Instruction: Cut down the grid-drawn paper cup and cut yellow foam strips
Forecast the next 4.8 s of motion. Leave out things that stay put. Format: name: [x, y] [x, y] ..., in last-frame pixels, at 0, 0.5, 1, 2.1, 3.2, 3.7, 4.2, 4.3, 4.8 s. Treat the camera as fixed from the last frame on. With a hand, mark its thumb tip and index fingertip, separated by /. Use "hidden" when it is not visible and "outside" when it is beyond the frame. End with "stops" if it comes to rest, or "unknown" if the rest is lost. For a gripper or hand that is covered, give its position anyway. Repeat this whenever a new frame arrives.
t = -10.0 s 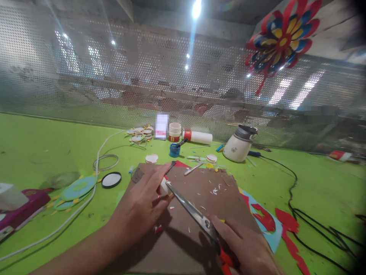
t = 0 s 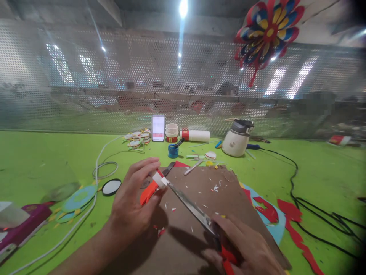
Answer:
red-handled scissors: [206, 222] [205, 222] [205, 223] [207, 223] [208, 225] [209, 226] [207, 221] [208, 222] [215, 220]
cut-down red and white paper cup: [160, 180] [163, 182] [165, 183] [166, 184] [166, 186] stops
left hand: [162, 190]/[162, 167] [168, 190]/[168, 169] [165, 191]/[169, 167] [166, 191]/[172, 169] [169, 194]/[175, 172] stops
right hand: [208, 250]/[207, 220] [208, 247]/[209, 217] [212, 244]/[208, 217] [243, 251]/[213, 220] [243, 249]/[213, 221] [248, 258]/[215, 224] [243, 252]/[214, 219] [244, 253]/[214, 221] [229, 240]/[212, 217]

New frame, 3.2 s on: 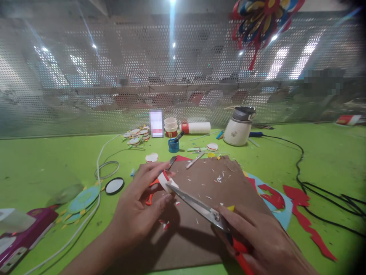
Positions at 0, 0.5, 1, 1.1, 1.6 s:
red-handled scissors: [213, 216] [214, 218] [212, 213] [212, 214] [220, 211]
right hand: [250, 237]/[217, 213] [255, 246]/[220, 215] [249, 240]/[219, 211] [251, 242]/[219, 212] [235, 229]/[216, 208]

